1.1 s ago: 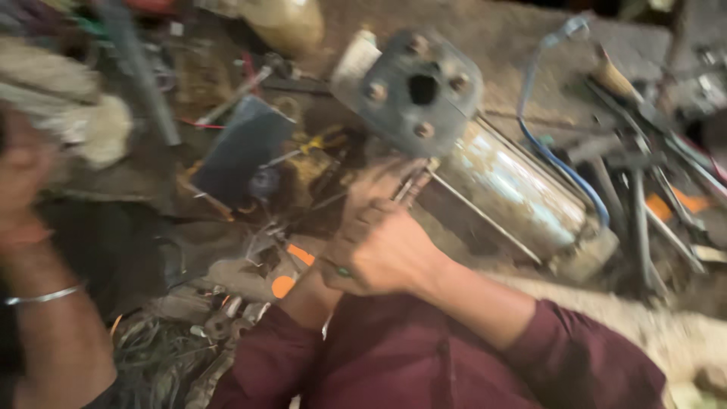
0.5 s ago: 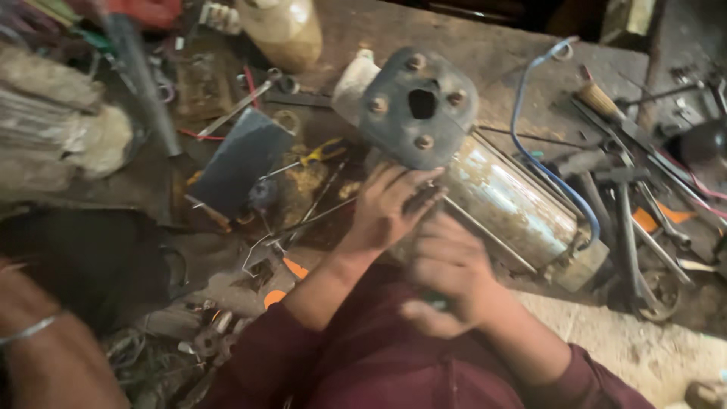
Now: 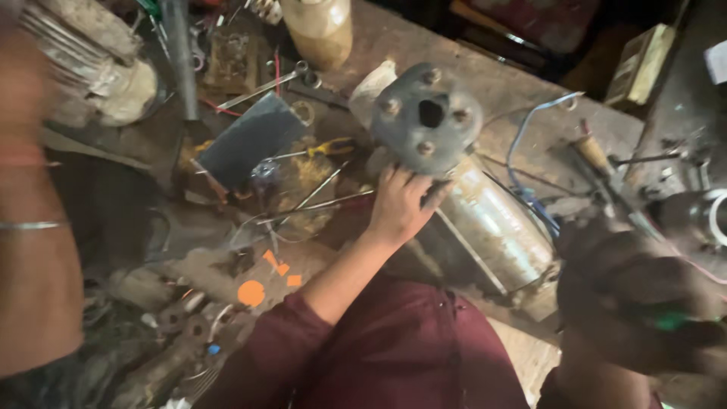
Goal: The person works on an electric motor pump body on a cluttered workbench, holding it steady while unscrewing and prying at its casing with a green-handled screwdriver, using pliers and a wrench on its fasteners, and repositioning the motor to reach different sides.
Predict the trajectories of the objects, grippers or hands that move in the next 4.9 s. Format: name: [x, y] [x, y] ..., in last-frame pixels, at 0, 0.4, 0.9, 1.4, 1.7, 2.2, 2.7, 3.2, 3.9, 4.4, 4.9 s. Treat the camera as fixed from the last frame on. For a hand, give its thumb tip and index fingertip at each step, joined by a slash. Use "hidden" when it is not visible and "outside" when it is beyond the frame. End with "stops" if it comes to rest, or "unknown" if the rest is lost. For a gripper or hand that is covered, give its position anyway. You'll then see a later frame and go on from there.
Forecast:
green-handled screwdriver: [608, 278] [609, 160] [585, 109] [487, 159] [582, 141] [507, 217] [464, 223] [456, 228] [459, 230] [419, 241] [423, 243]
left hand: [448, 187]/[440, 173] [455, 184]/[444, 159] [462, 176]/[455, 157] [462, 183]/[447, 158] [458, 187]/[434, 151] [453, 183]/[438, 163] [456, 175]/[444, 160] [451, 175]/[447, 167] [450, 178]/[447, 168] [445, 177]/[443, 171] [445, 183]/[440, 173]
right hand: [695, 341]/[608, 297] outside/[722, 185] [710, 87]/[605, 116] [507, 164]/[481, 169] [612, 131]/[564, 151] [547, 305]/[526, 289] [459, 329]/[447, 284] [430, 318]/[436, 298] [435, 318]/[443, 299] [394, 313]/[398, 296] [401, 311]/[396, 287]

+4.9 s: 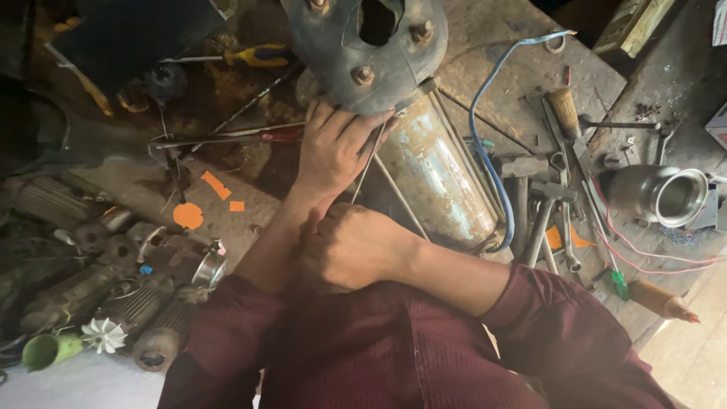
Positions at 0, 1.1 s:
left hand: [391, 124]/[385, 111] [370, 78]/[370, 51]
right hand: [320, 273]/[317, 245] outside/[690, 285]

